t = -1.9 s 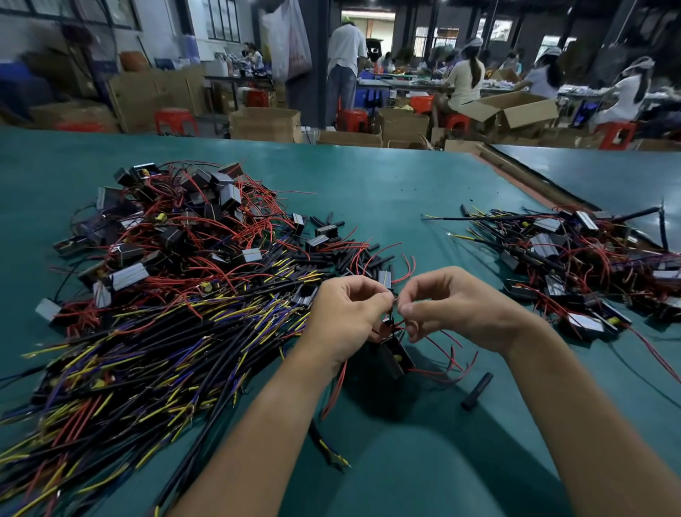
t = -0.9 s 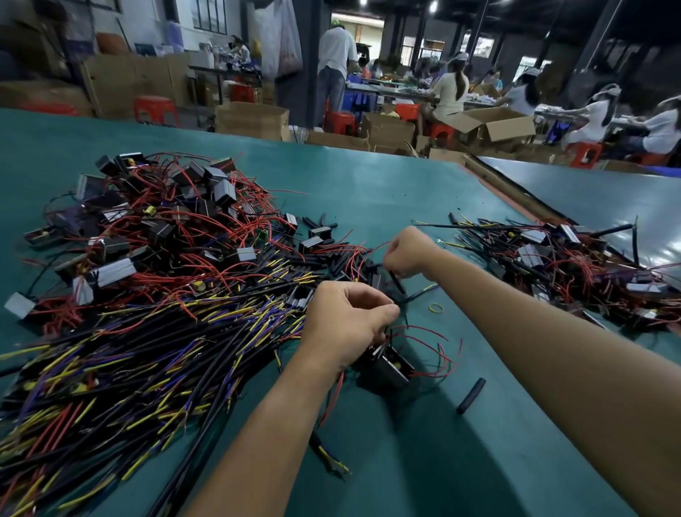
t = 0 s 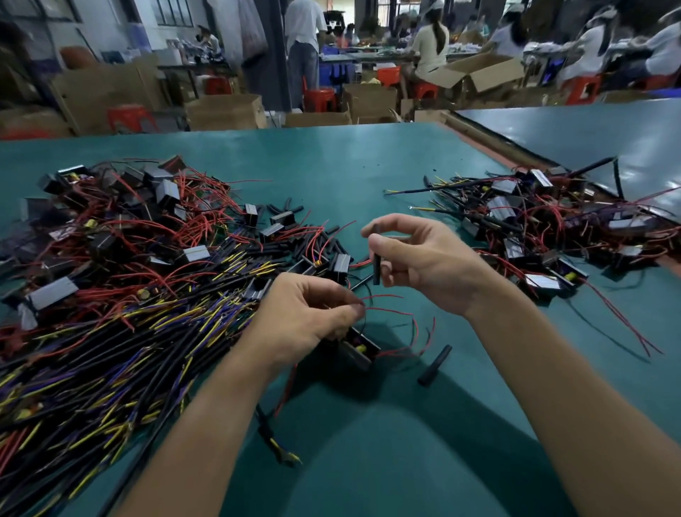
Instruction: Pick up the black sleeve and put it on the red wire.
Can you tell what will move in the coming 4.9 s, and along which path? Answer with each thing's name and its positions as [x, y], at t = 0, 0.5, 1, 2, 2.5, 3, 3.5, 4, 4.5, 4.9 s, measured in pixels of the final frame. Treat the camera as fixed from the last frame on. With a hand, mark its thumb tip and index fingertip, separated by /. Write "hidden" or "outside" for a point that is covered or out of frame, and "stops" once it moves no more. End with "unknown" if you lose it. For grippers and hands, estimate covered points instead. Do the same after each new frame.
short black sleeve: [377, 269] [391, 304] [388, 316] [365, 275] [361, 294] [355, 296] [357, 296] [362, 298] [390, 286] [403, 298]
left hand: [361, 310]/[363, 311] [359, 296]/[358, 305] [358, 301]/[361, 306] [358, 296]/[359, 299] [368, 329]/[354, 298] [358, 324]/[351, 297] [361, 337]/[351, 294] [358, 336]/[351, 302] [360, 313]/[354, 317] [362, 309]/[353, 317]
right hand: [370, 242]/[364, 237] [351, 282]/[359, 288] [354, 287]/[367, 301] [368, 243]/[356, 253] [360, 265]/[349, 269] [362, 269]/[352, 275] [357, 275]/[354, 279] [358, 274]/[367, 287] [382, 251]/[392, 273] [391, 273]/[386, 276]

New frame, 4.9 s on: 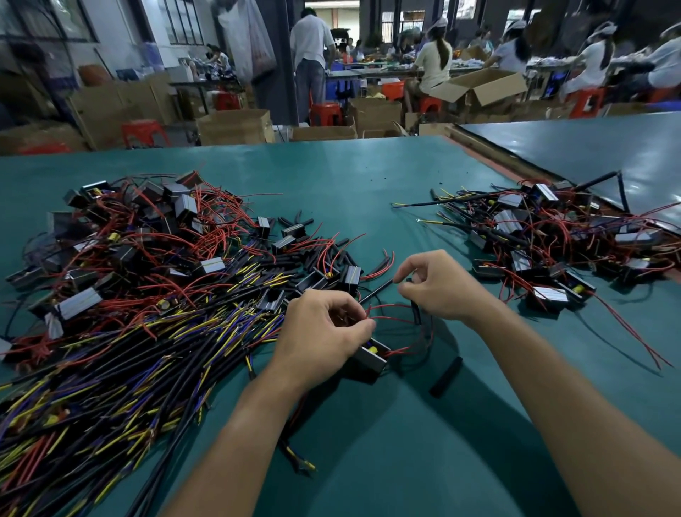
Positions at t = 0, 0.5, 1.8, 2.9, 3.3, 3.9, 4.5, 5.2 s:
short black sleeve: hidden hidden [368, 270] [366, 299] [368, 314] hidden hidden [375, 321]
left hand: [375, 321]/[366, 329] [379, 321]/[370, 332] [372, 312]/[379, 309] [370, 310]/[368, 317] [374, 335]/[367, 311] [371, 338]/[366, 316] [379, 318]/[374, 329] [384, 328]/[373, 331]
right hand: [402, 286]/[397, 289] [403, 272]/[394, 267] [373, 257]/[369, 253] [362, 291]/[357, 281] [367, 306]/[369, 291] [358, 324]/[365, 310] [370, 307]/[374, 311] [370, 243]/[346, 241]

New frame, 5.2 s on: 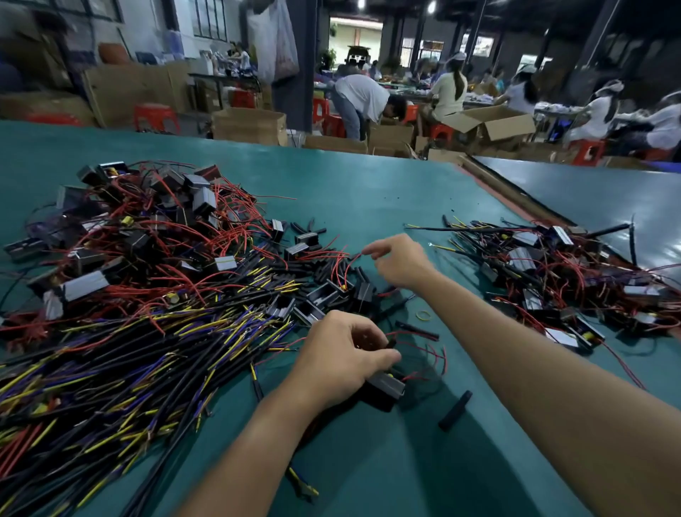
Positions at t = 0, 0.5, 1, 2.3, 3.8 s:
short black sleeve: [355, 257] [357, 258] [409, 279] [381, 306] [380, 328]
left hand: [399, 354]/[387, 355] [396, 361]/[388, 351] [383, 355]/[382, 343] [380, 328]/[384, 326] [383, 352]/[374, 332]
right hand: [386, 262]/[362, 257] [364, 260]/[358, 260] [406, 282]/[393, 278] [380, 287]/[372, 295] [372, 321]/[369, 317]

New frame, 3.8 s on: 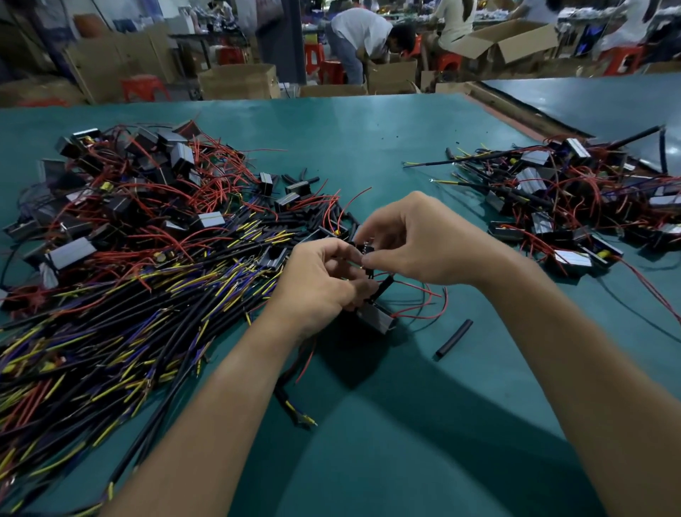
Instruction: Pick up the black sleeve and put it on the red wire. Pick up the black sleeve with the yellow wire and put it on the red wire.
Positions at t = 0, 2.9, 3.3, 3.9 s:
short black sleeve: [381, 288] hidden [381, 274] hidden
black sleeved cable with yellow and purple wires: hidden [168, 284] [285, 139] [427, 202]
right hand: [360, 257]/[357, 253] [175, 304]/[186, 278] [266, 129]/[270, 131] [436, 172]/[431, 190]

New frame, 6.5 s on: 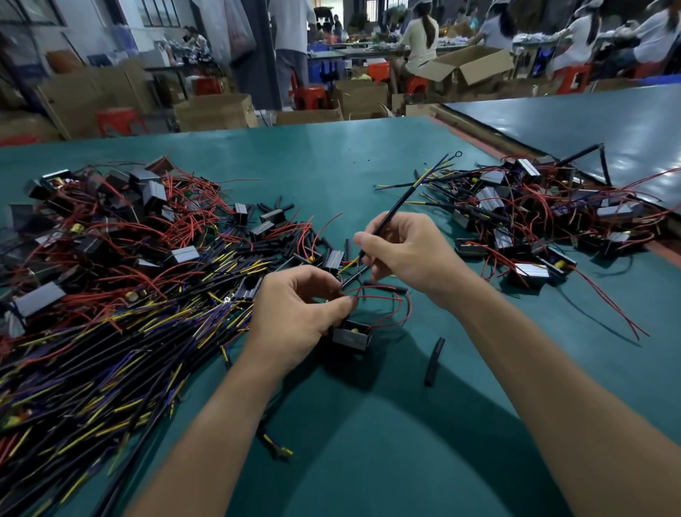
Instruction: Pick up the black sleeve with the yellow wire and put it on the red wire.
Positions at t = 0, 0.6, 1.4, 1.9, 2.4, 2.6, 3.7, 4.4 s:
black sleeved cable with yellow and purple wires: [396, 208] [383, 206] [378, 217] [378, 219] [357, 217] [358, 217] [372, 213] [371, 218]
left hand: [356, 300]/[343, 293] [356, 291]/[348, 291] [331, 274]/[338, 279] [336, 272]/[341, 274] [335, 274]/[341, 283] [339, 279]/[343, 287] [357, 295]/[359, 298] [367, 296]/[375, 308]
right hand: [354, 235]/[364, 245] [339, 240]/[356, 254] [338, 252]/[345, 262] [342, 271]/[340, 256] [348, 270]/[336, 263] [348, 279]/[335, 264] [358, 273]/[349, 263] [362, 276]/[351, 267]

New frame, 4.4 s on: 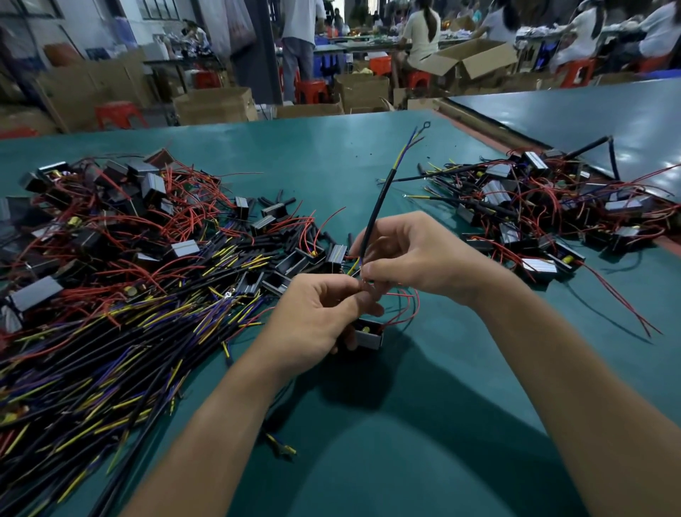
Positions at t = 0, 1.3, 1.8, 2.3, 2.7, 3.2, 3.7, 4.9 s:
black and silver module with red wires: [367, 335] [364, 337] [365, 335] [366, 338] [365, 337] [357, 338] stops
black sleeved cable with yellow and purple wires: [376, 211] [388, 218] [376, 212] [386, 215] [385, 215] [388, 219] [390, 217] [424, 321]
left hand: [372, 291]/[380, 303] [353, 278]/[353, 287] [346, 273]/[346, 280] [378, 308]/[350, 289] [380, 299]/[344, 291] [373, 299]/[374, 297] [367, 294]/[367, 301] [367, 294]/[367, 301]
right hand: [365, 271]/[355, 261] [358, 277]/[353, 264] [365, 273]/[350, 265] [376, 277]/[354, 269] [378, 275]/[354, 270] [376, 275]/[359, 268] [363, 265]/[358, 261] [358, 278]/[390, 298]

